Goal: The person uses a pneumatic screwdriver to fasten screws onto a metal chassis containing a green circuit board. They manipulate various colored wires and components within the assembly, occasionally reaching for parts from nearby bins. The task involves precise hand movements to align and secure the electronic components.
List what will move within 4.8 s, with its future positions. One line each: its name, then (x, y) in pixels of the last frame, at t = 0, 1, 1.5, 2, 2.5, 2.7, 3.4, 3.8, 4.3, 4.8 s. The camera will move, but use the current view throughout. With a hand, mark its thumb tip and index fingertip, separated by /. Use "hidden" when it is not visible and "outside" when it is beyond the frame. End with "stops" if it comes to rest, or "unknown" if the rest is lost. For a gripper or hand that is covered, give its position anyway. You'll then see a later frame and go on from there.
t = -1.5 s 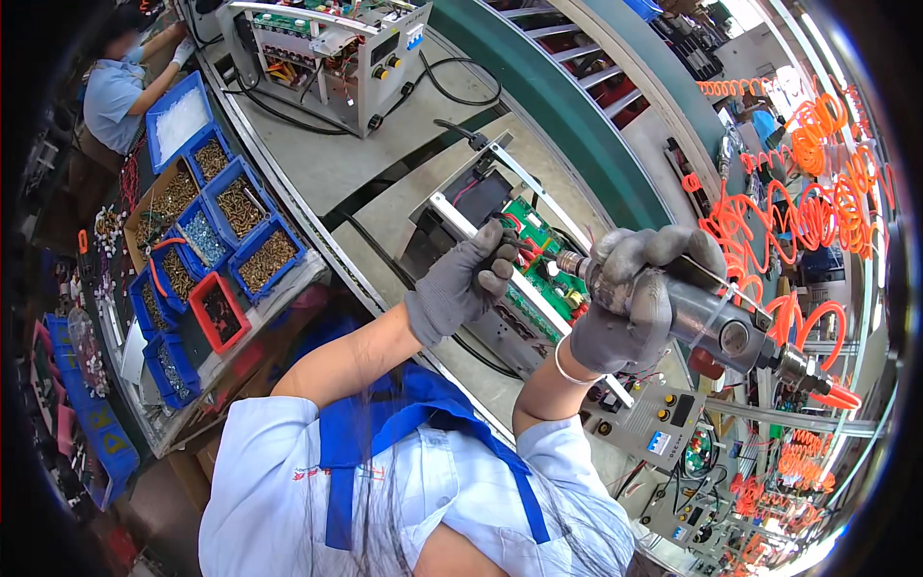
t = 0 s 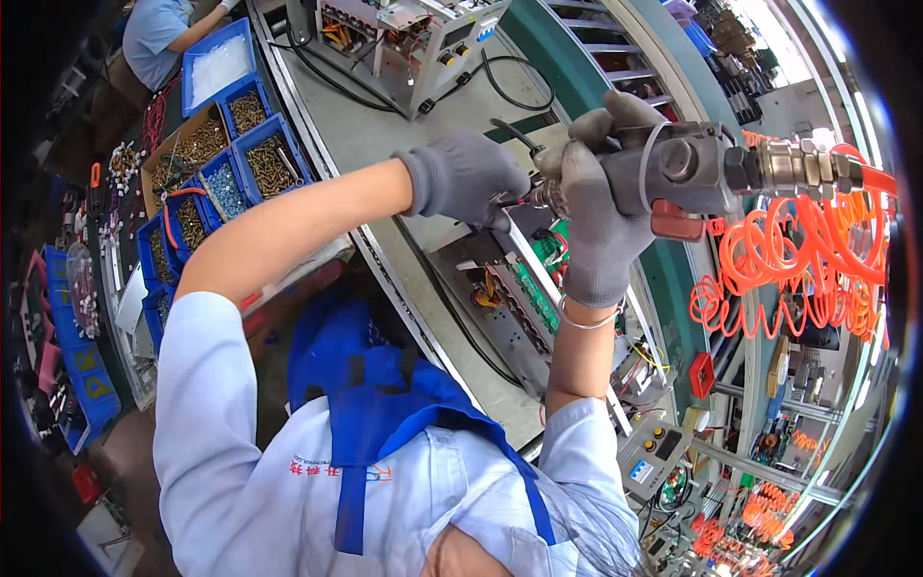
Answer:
grey pneumatic screwdriver: (649, 173) (643, 160) (641, 154) (641, 151) (642, 147) (643, 150) (635, 140) (635, 148) stops
left hand: (501, 223)/(507, 195) (496, 232)/(504, 210) (508, 250)/(522, 194) (506, 256)/(516, 183) (509, 256)/(513, 181) (509, 256)/(512, 175) (507, 256)/(482, 171) (505, 257)/(462, 177) (514, 261)/(448, 185) (435, 276)/(444, 265)
right hand: (578, 151)/(615, 98) (585, 129)/(611, 97) (581, 125)/(603, 98) (582, 123)/(597, 103) (584, 121)/(586, 108) (589, 125)/(591, 110) (584, 116)/(579, 103) (586, 120)/(582, 109) (579, 122)/(576, 114) (579, 126)/(591, 105)

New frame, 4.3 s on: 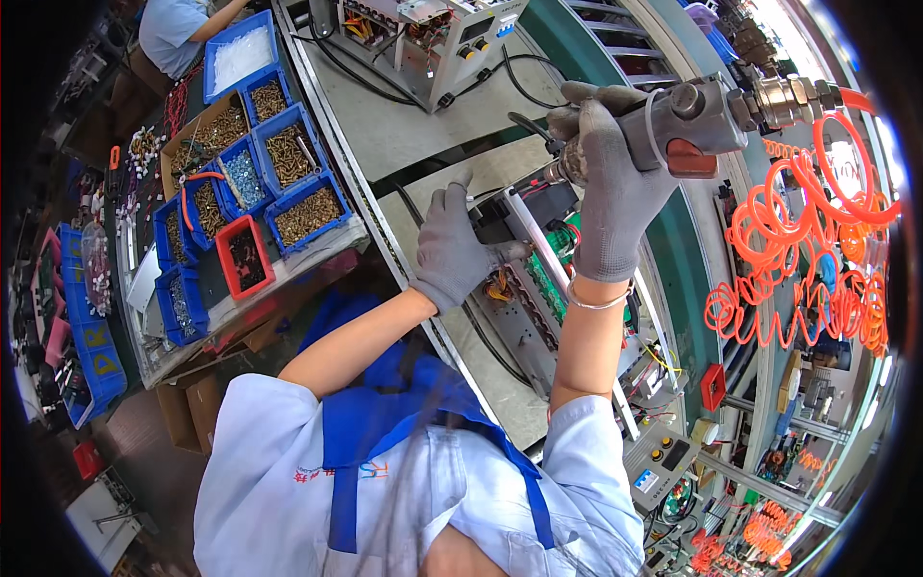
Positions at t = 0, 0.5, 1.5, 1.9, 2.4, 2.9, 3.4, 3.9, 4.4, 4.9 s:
grey pneumatic screwdriver: (646, 134) (649, 135) (725, 313) (718, 447) (673, 575) (681, 535) (691, 515) (720, 478) (720, 478) (699, 514)
left hand: (527, 253)/(463, 174) (447, 266)/(456, 256) (505, 204)/(521, 234) (569, 268)/(572, 292) (636, 447)/(658, 413) (611, 418)/(663, 411) (616, 419)/(673, 397) (617, 420)/(670, 401) (617, 415)/(670, 400) (622, 497)/(685, 462)
right hand: (591, 107)/(588, 99) (591, 110)/(604, 91) (706, 283)/(744, 207) (718, 452)/(786, 400) outside/(719, 567) (686, 511)/(715, 507) (694, 490)/(721, 487) (720, 457)/(734, 447) (716, 452)/(729, 450) (694, 499)/(719, 472)

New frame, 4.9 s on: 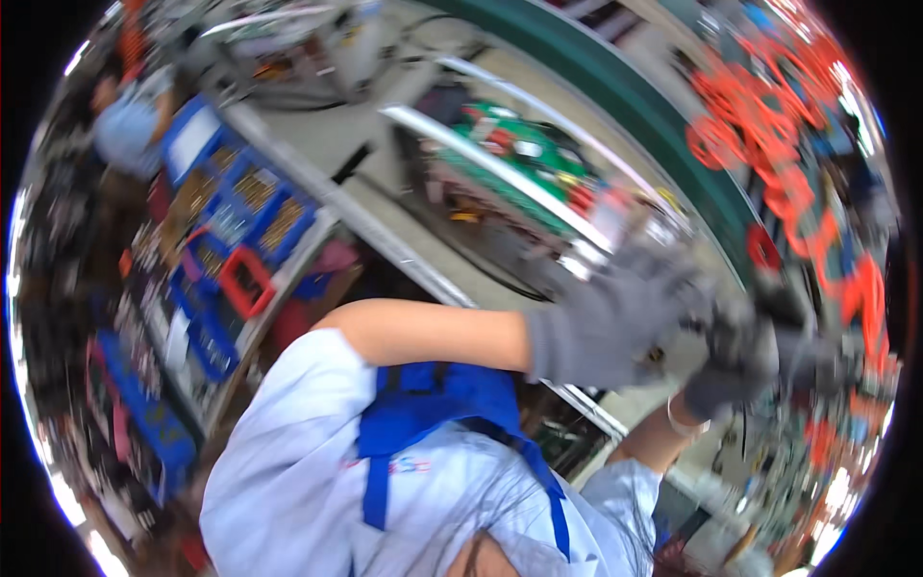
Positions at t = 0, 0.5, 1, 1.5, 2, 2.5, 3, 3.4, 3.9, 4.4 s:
grey pneumatic screwdriver: (772, 353) (447, 307) (379, 273) (495, 365) (496, 381) (503, 335) (495, 355) (498, 360) (498, 373) (495, 377)
left hand: (657, 364)/(711, 280) (424, 272)/(440, 252) (232, 227)/(235, 222) (221, 214)/(221, 211) (195, 199)/(202, 197) (438, 245)/(451, 248) (502, 250)/(503, 259) (505, 244)/(506, 252) (527, 246)/(521, 262) (552, 244)/(550, 263)
right hand: (753, 331)/(773, 286) (465, 274)/(435, 285) (368, 281)/(384, 261) (468, 391)/(512, 348) (488, 385)/(508, 357) (497, 327)/(504, 318) (481, 362)/(502, 335) (479, 376)/(506, 341) (473, 398)/(507, 356) (469, 403)/(510, 358)

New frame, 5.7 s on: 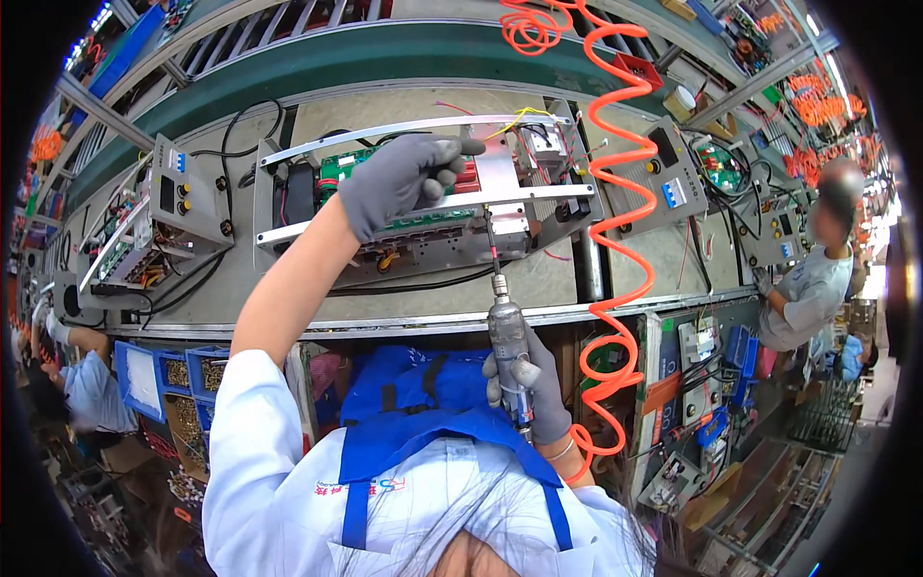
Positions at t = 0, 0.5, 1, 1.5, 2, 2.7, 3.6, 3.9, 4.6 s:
grey pneumatic screwdriver: (508, 339) (509, 336) (509, 335) (505, 335) (509, 337) (379, 371) (356, 357) (341, 361) (334, 364)
left hand: (451, 150)/(474, 151) (476, 166)/(489, 165) (477, 186)/(486, 185) (472, 197)/(486, 192) (469, 197)/(485, 195) (296, 157)/(322, 146) (311, 208)/(325, 202) (316, 212)/(328, 208) (311, 214)/(330, 210)
right hand: (516, 366)/(502, 320) (520, 368)/(504, 324) (519, 365)/(502, 324) (513, 364)/(500, 329) (510, 362)/(508, 320) (372, 410)/(390, 340) (339, 383)/(377, 328) (331, 396)/(351, 342) (322, 393)/(345, 342)

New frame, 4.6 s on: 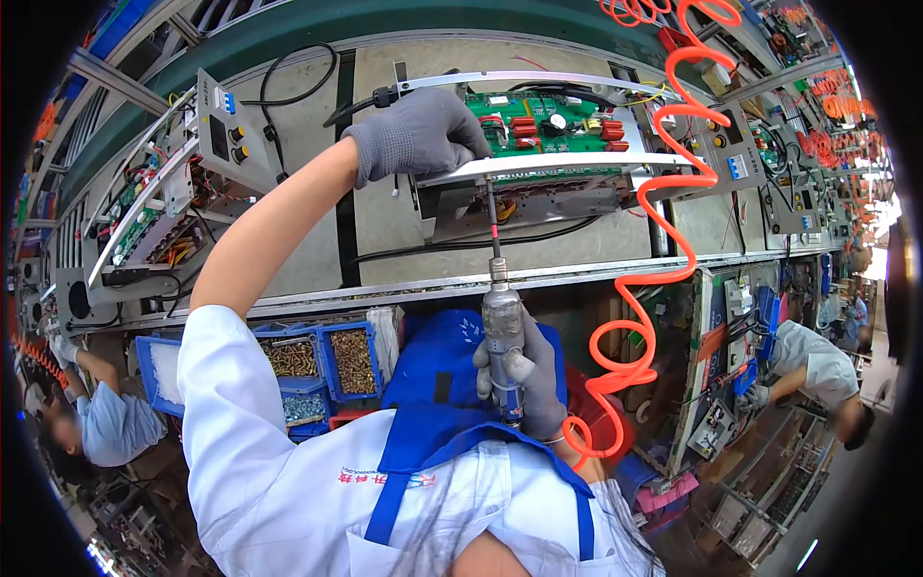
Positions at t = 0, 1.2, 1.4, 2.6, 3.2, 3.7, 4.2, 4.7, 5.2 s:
grey pneumatic screwdriver: (503, 325) (506, 322) (520, 331) (680, 286) hidden hidden hidden hidden hidden
thick black power cable: (469, 245) (469, 245) (469, 245) (469, 245) (454, 263) (412, 234) outside (703, 56) (630, 162)
left hand: (459, 155)/(480, 153) (452, 155)/(474, 151) (447, 153)/(467, 151) (351, 255)/(359, 265) (394, 250)/(398, 258) (364, 294)/(412, 258) (407, 6)/(417, 3) (703, 146)/(697, 163) (631, 191)/(587, 138)
right hand: (509, 360)/(500, 299) (504, 356)/(513, 292) (537, 368)/(533, 303) (686, 279)/(679, 274) (557, 251)/(519, 243) (496, 271)/(440, 228) unknown

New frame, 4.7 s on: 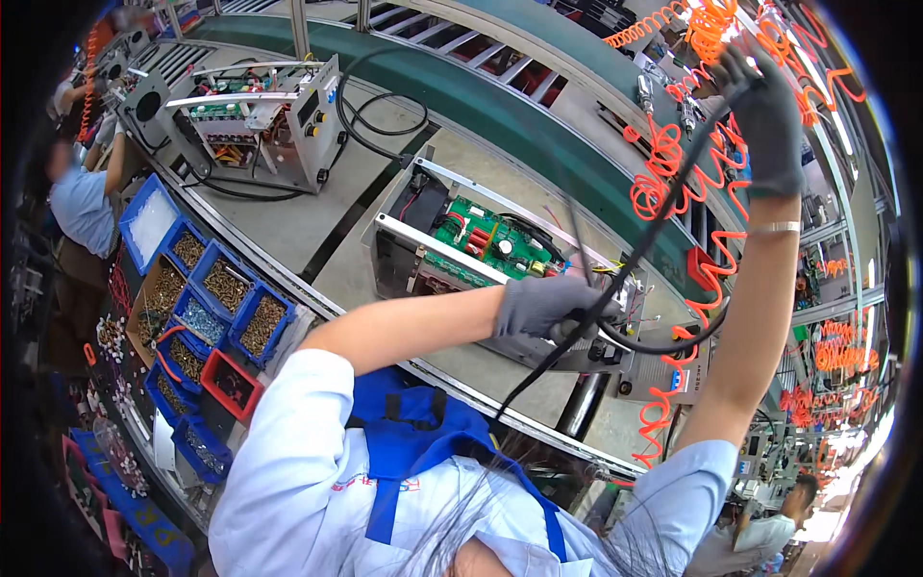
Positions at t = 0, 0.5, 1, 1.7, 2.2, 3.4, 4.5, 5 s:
metal chassis with green circuit board and silver rails: (498, 260) (498, 260) (493, 264) (412, 236) (444, 231) stops
thick black power cable: (649, 231) (545, 304) (525, 184) stops
metal chassis with coiled black cable: (685, 372) (685, 372) (685, 372) (691, 375) (695, 377) (665, 341) (640, 325) (621, 321)
left hand: (614, 311)/(601, 325) (514, 306)/(507, 255) (373, 197)/(369, 184) (267, 208)/(265, 208) (500, 298)/(518, 263) (577, 356)/(571, 337) (544, 260)/(542, 249) (514, 336)/(508, 321)
right hand: (760, 56)/(742, 45) (629, 201)/(635, 177) (632, 308)/(640, 286) (529, 266)/(545, 237) (605, 373)/(607, 371) (750, 382)/(757, 389) (718, 340)/(732, 347) (717, 346)/(730, 348)

